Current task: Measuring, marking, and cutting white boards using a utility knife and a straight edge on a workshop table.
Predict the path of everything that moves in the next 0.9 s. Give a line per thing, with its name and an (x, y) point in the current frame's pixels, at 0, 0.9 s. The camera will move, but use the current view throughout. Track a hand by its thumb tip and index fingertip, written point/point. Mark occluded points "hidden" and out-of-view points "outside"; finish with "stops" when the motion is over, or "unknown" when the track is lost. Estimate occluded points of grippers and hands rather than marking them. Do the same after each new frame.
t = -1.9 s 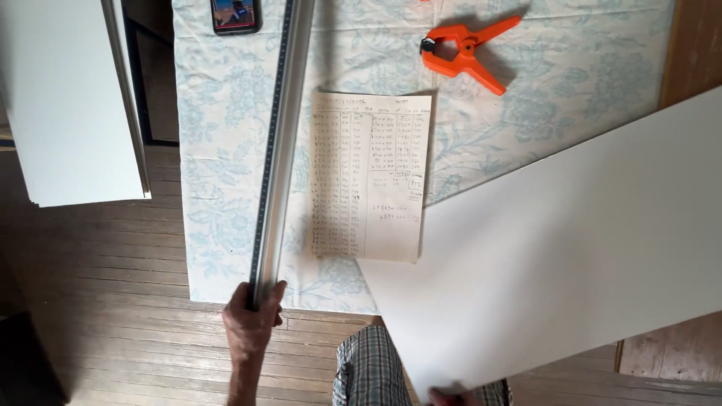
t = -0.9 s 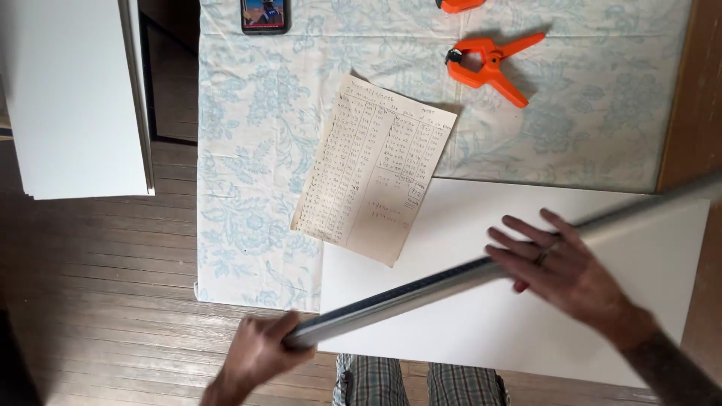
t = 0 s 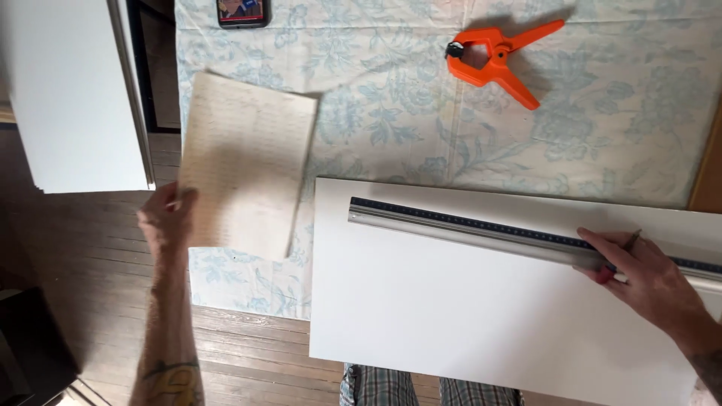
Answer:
long metal straight edge ruler: (547, 248) (495, 206)
handwritten paper sheet: (246, 165) (226, 163)
red and blue Spider-Man pen: (615, 262) (576, 227)
left hand: (194, 191)/(190, 184) (362, 212)/(335, 194)
right hand: (590, 266)/(584, 232) (542, 230)/(545, 204)

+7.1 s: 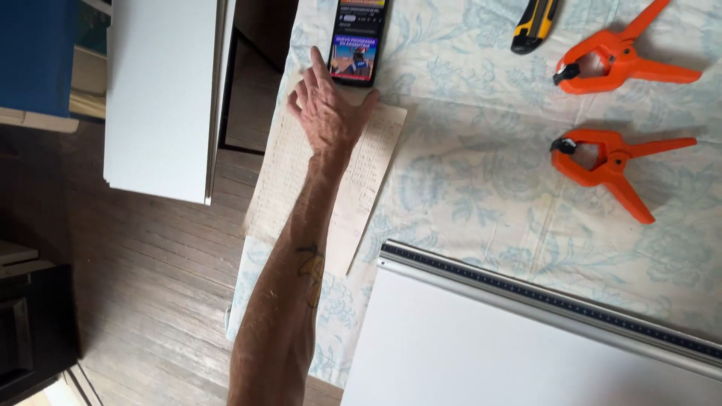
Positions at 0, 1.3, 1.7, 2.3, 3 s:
large white board: (541, 367) (541, 367) (539, 404) (419, 361) (402, 335)
long metal straight edge ruler: hidden hidden (594, 319) (479, 264) (457, 255)
handwritten paper sheet: (333, 180) (331, 124) stops
red and blue Spider-Man pen: hidden hidden outside (621, 341) (591, 339)
left hand: (377, 94)/(310, 50) (333, 308)/(323, 306) (332, 394)/outside (235, 329)/(246, 355) (222, 303)/(230, 337)

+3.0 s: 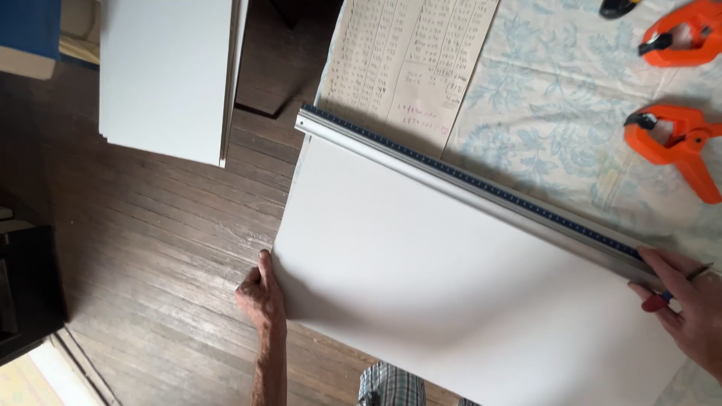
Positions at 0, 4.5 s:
large white board: (474, 288) (425, 276)
red and blue Spider-Man pen: (670, 293) outside
left hand: (265, 255)/(274, 290) (370, 183)/(343, 182)
right hand: (634, 289)/(643, 250) outside

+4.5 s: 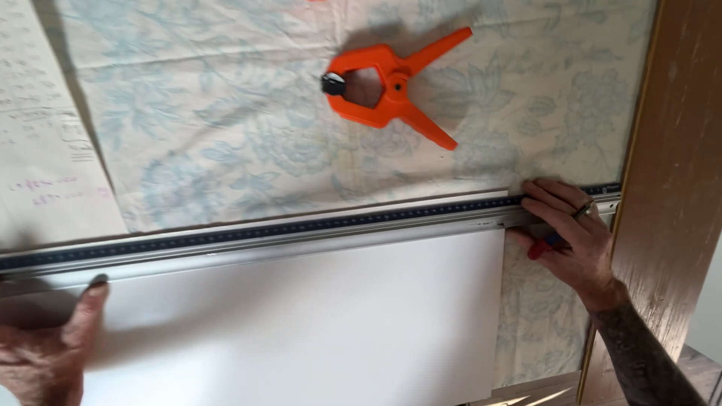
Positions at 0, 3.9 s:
long metal straight edge ruler: (288, 236) (274, 248)
red and blue Spider-Man pen: (555, 235) (509, 187)
left hand: (98, 280)/(54, 300) (42, 320)/(51, 310)
right hand: (505, 233)/(521, 202) (467, 188)/(471, 186)

